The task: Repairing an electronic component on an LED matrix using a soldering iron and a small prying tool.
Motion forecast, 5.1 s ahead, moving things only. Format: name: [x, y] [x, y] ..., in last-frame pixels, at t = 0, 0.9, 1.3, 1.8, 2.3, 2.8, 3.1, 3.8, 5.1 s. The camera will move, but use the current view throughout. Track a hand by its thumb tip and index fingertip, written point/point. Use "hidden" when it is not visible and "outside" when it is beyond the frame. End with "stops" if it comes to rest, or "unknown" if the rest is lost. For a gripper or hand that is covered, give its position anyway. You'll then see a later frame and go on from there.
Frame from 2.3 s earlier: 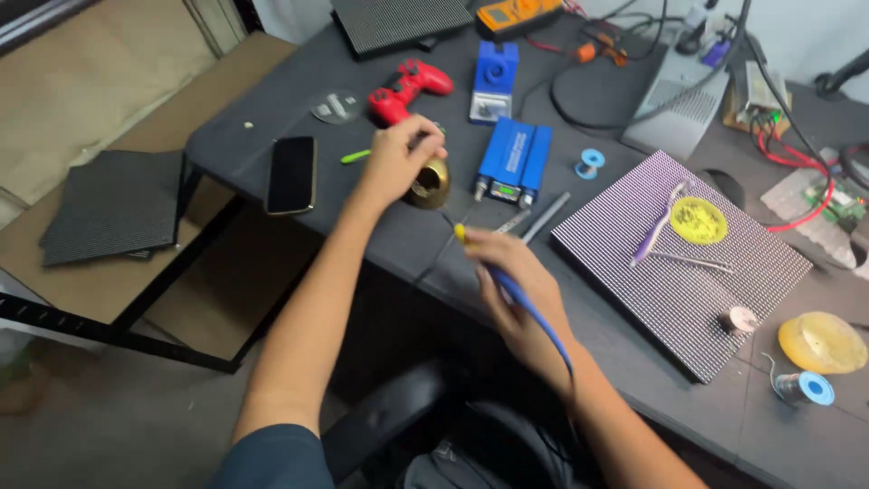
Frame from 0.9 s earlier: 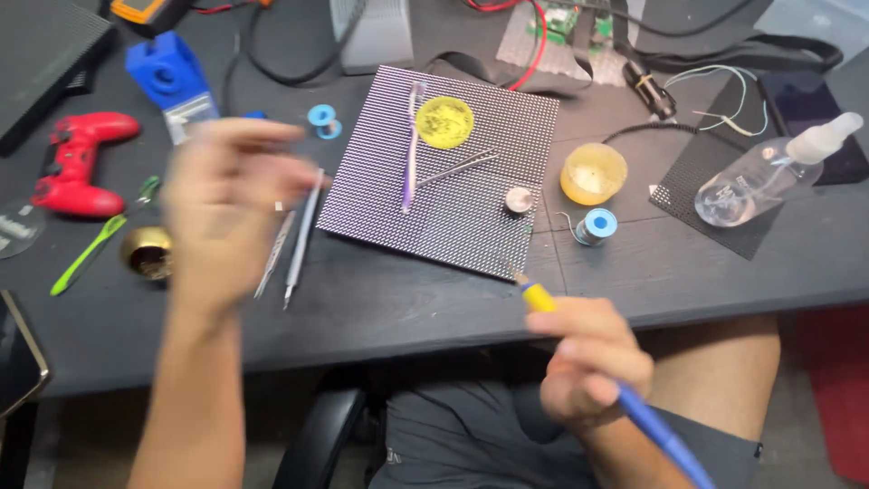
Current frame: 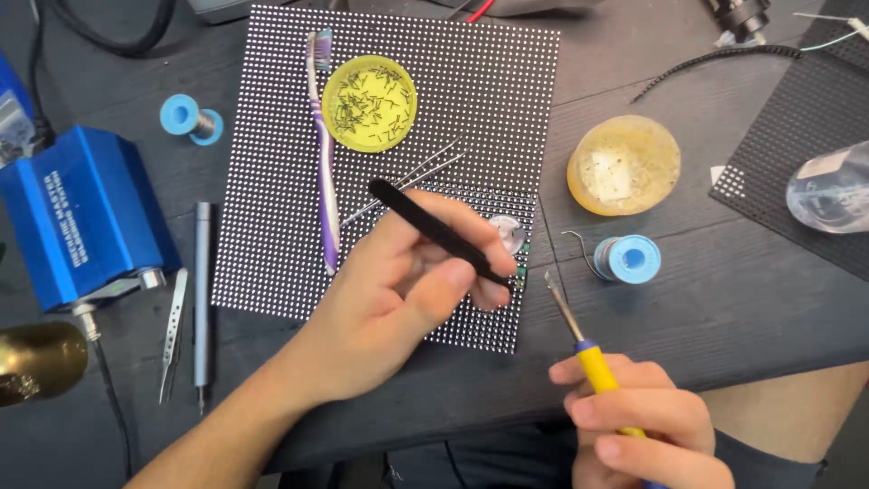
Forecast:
soldering iron with yellow and blue handle: [600, 376] [594, 381] [594, 385] [592, 384] [583, 381] [580, 374] stops
black tweezers (prying tool): [441, 234] [482, 250] [485, 257] [476, 254] stops
left hand: [470, 273]/[487, 238] [515, 269]/[501, 246] [518, 268]/[504, 250] [515, 270]/[500, 248] [517, 266]/[503, 247] [515, 267]/[501, 248] [515, 265]/[501, 250] [514, 265]/[500, 251] [502, 269]/[484, 255]
right hand: [632, 471]/[610, 450] [597, 433]/[587, 426] [596, 434]/[582, 428] [595, 434]/[577, 428] [589, 429]/[568, 421] [584, 421]/[567, 414] [579, 422]/[562, 415] [574, 423]/[559, 414] [573, 434]/[565, 433]

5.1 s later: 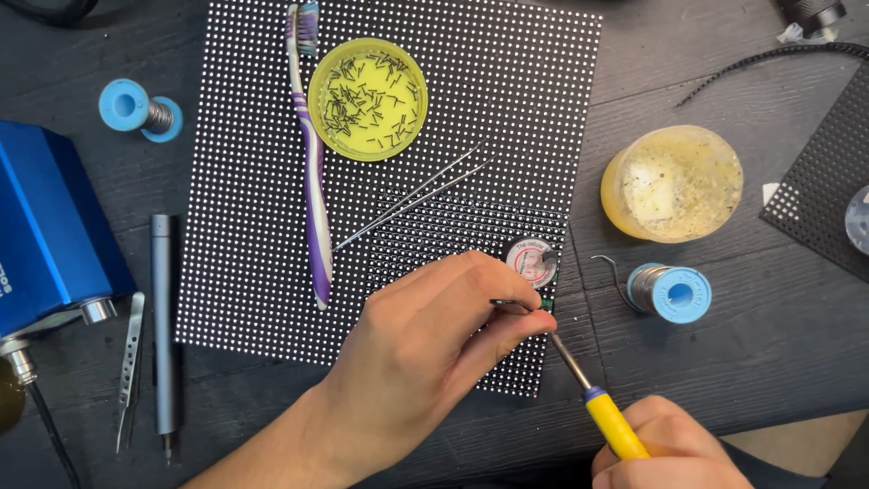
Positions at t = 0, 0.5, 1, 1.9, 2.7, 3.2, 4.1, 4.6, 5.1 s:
right hand: outside outside outside/[595, 488] [588, 484]/outside [587, 483]/outside [587, 479]/outside [595, 478]/outside [595, 471]/outside outside

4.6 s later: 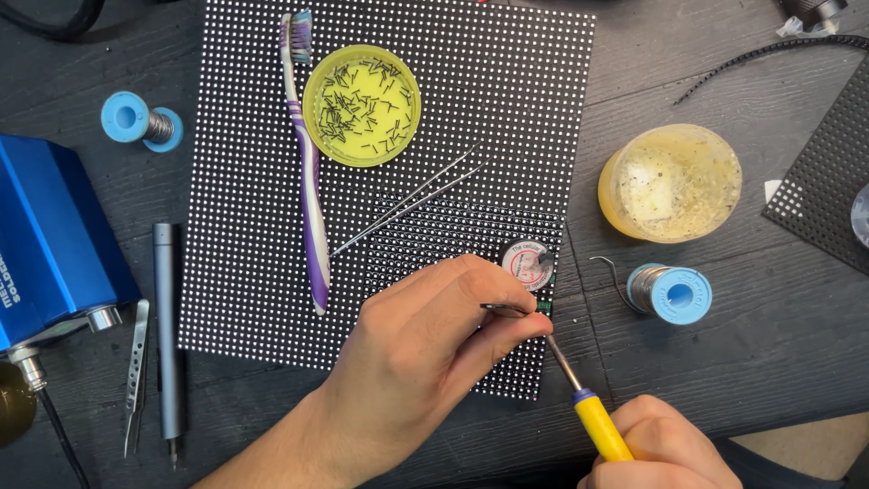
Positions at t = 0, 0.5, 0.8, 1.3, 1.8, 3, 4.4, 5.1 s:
soldering iron with yellow and blue handle: [600, 425] [613, 433] [635, 433] [635, 433] [641, 430] [647, 429] stops
right hand: [592, 476]/outside outside outside outside outside outside outside outside

